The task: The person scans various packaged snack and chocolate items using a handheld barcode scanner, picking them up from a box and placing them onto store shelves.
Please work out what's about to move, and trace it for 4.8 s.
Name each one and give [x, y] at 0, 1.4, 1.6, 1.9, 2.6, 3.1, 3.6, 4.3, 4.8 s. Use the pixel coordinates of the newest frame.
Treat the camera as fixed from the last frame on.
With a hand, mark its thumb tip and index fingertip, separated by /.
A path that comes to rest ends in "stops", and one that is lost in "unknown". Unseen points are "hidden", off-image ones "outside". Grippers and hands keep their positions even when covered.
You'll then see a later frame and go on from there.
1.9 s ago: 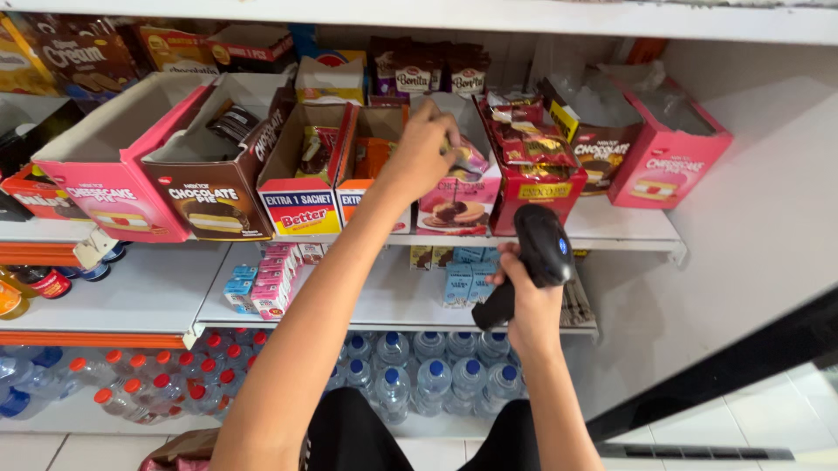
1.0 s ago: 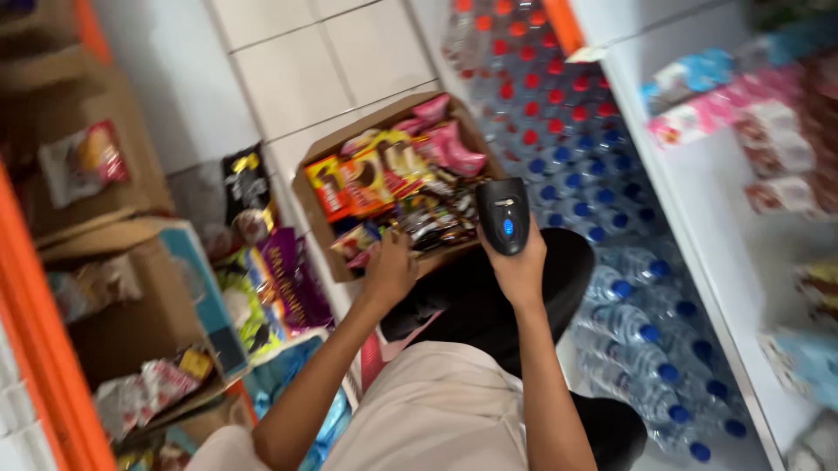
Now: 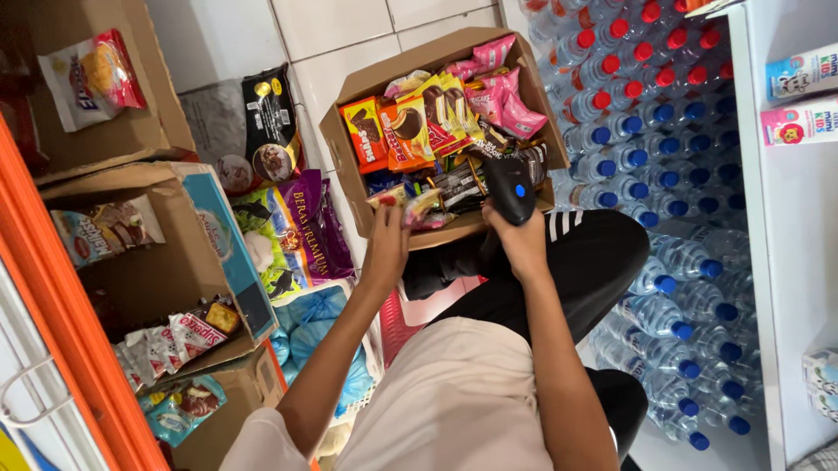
black handheld barcode scanner: [509, 194] [602, 189] [598, 190] [587, 192] [630, 190] [696, 191] [644, 270] [748, 370] outside
pink Choco Pie packet: [422, 209] [531, 184] [531, 190] [538, 196] [562, 204] [590, 212] [638, 196] [759, 340] outside
left hand: [407, 227]/[401, 209] [506, 215]/[511, 174] [519, 219]/[523, 166] [537, 205]/[545, 174] [559, 212]/[575, 183] [584, 193]/[597, 176] [619, 188]/[626, 167] [750, 308]/[754, 295] outside
right hand: [484, 211]/[489, 203] [561, 207]/[584, 178] [555, 206]/[574, 182] [543, 208]/[555, 192] [583, 208]/[601, 186] [647, 193]/[660, 183] [607, 283]/[630, 259] [751, 365]/[740, 328] outside

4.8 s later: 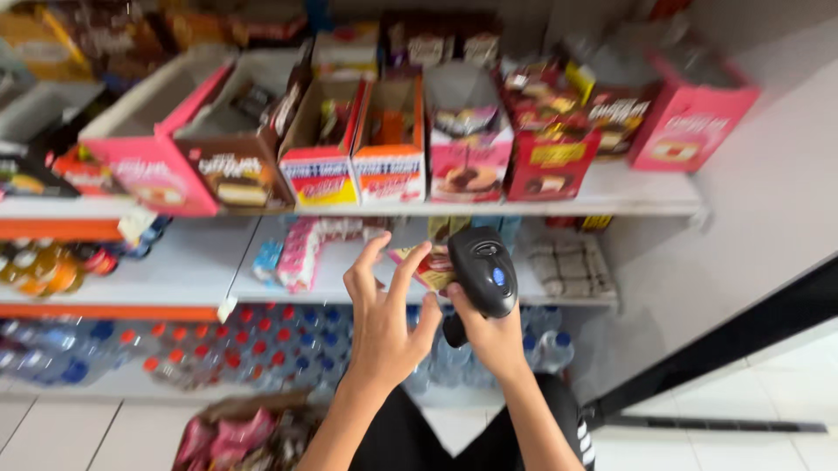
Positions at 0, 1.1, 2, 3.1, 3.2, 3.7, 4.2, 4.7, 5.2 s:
black handheld barcode scanner: [481, 275] [530, 195] outside [257, 447] [262, 436] [284, 418] [270, 422] [263, 423] [266, 415]
pink Choco Pie packet: [427, 266] [480, 117] hidden hidden hidden hidden hidden hidden hidden
left hand: [429, 292]/[419, 255] [479, 133]/[478, 111] outside outside outside outside/[214, 452] outside/[231, 460] outside outside
right hand: [452, 288]/[453, 260] [501, 213]/[505, 203] outside outside [248, 470]/[244, 453] [281, 466]/[274, 418] [262, 465]/[260, 444] [252, 463]/[251, 452] [256, 452]/[251, 436]

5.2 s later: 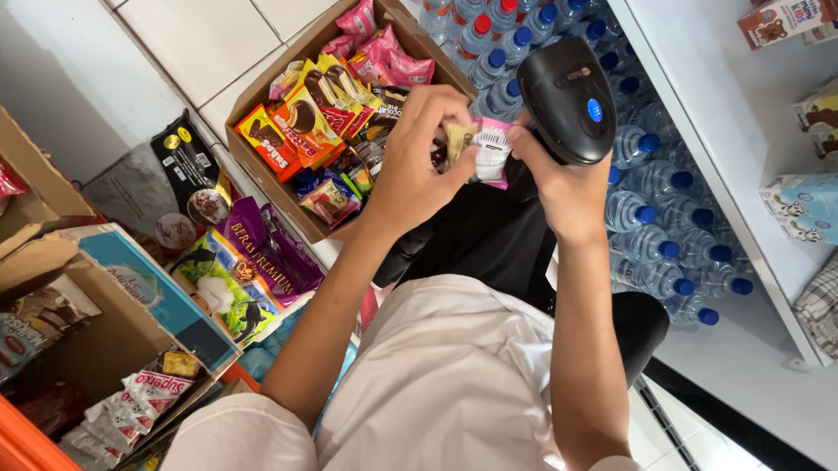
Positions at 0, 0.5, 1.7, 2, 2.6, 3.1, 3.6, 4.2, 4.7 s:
black handheld barcode scanner: [566, 105] [580, 116] [693, 154] outside outside outside outside [477, 110] [405, 149]
pink Choco Pie packet: [479, 149] [475, 131] [663, 112] [824, 114] outside outside outside hidden hidden
left hand: [475, 151]/[466, 123] [463, 123]/[466, 101] [638, 106]/[654, 96] [822, 119]/outside unknown
right hand: [513, 132]/[526, 110] [534, 137]/[545, 128] [704, 140]/[656, 131] outside outside outside outside [444, 139]/[451, 124] [387, 177]/[393, 170]

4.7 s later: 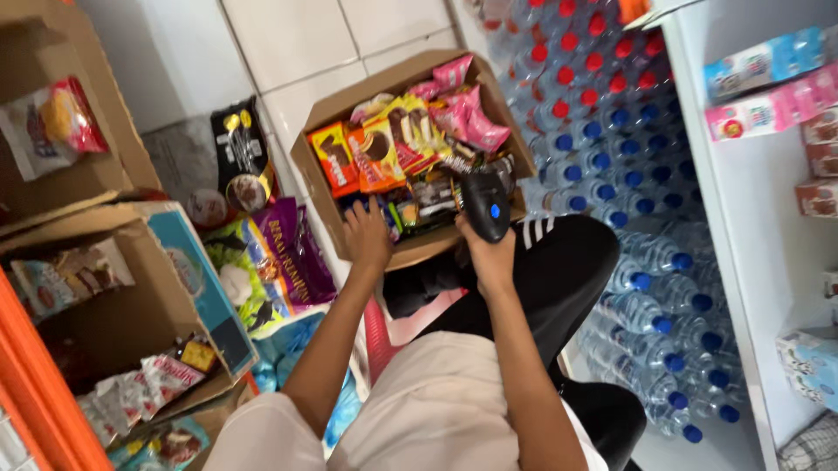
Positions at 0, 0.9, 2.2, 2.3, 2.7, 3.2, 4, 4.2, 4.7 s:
black handheld barcode scanner: [483, 205] [475, 209] [543, 272] [541, 275] [582, 265] [684, 288] [783, 355] [786, 365] outside
pink Choco Pie packet: [405, 221] [429, 194] [497, 171] [496, 175] [521, 183] [634, 242] [736, 294] [755, 302] outside
left hand: [387, 235]/[374, 204] [408, 202]/[405, 199] [496, 180]/[486, 153] [495, 181]/[487, 153] [508, 197]/[507, 162] [621, 273]/[621, 219] [683, 302]/[705, 256] [726, 296]/[728, 264] [828, 317]/[820, 294]
right hand: [459, 225]/[465, 220] [457, 209]/[457, 208] [531, 292]/[546, 272] [530, 294]/[545, 273] [546, 282]/[569, 260] [630, 284]/[655, 274] [729, 328]/[756, 326] [736, 337]/[760, 337] [804, 389]/outside

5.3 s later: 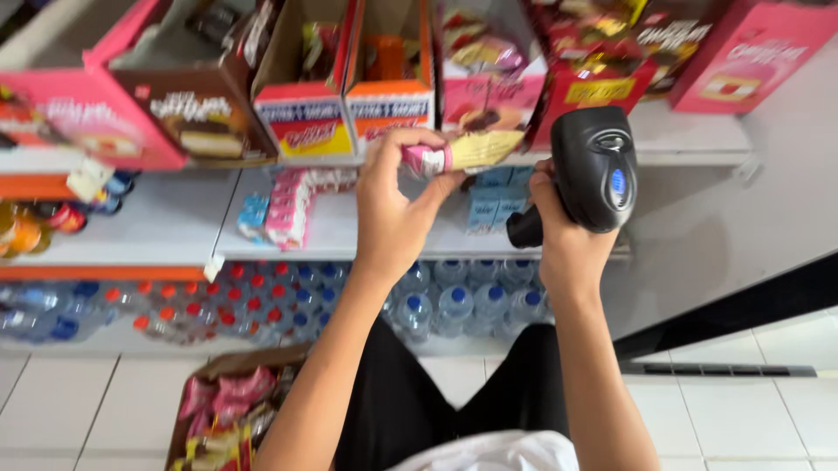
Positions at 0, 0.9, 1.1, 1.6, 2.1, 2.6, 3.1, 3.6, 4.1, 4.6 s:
black handheld barcode scanner: [591, 171] [560, 175] [519, 205] [268, 362] [271, 416] [281, 393] [275, 397] [296, 393] [296, 396] [270, 417]
pink Choco Pie packet: [465, 152] [516, 68] [511, 80] hidden hidden hidden hidden hidden hidden hidden
left hand: [464, 176]/[439, 146] [508, 55]/[499, 37] [512, 58]/[486, 46] [258, 460]/[259, 460] outside outside/[257, 456] [312, 457]/[280, 435] [313, 457]/[295, 450] outside outside
right hand: [529, 178]/[542, 165] [518, 185]/[533, 162] [484, 219]/[490, 199] [277, 379]/[274, 361] [274, 440]/[270, 424] [282, 412]/[275, 397] [281, 419]/[282, 400] [296, 415]/[303, 392] [298, 420]/[305, 404] [272, 449]/[272, 437]

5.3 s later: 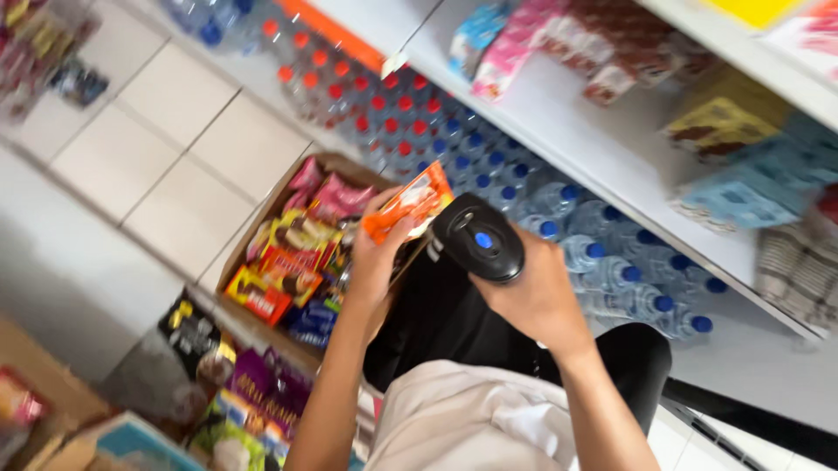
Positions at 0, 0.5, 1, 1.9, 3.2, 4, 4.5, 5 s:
black handheld barcode scanner: [478, 238] [787, 227] outside outside [649, 193] [337, 277] [340, 275] [327, 286]
orange Better biscuit packet: [409, 205] outside outside outside hidden hidden hidden hidden
orange Better biscuit packet: [291, 272] hidden hidden hidden hidden [272, 284] [261, 290] [295, 259]
left hand: [412, 220]/[405, 191] [646, 246]/[700, 230] [751, 172]/[725, 74] outside [595, 159]/[609, 132] [277, 290]/[257, 289] [275, 297]/[224, 295] [282, 277]/[283, 259]
right hand: [477, 268]/[481, 231] [735, 229]/[740, 194] [803, 231]/outside outside [602, 210]/[614, 180] [342, 297]/[342, 277] [343, 295]/[343, 273] [342, 300]/[334, 279]

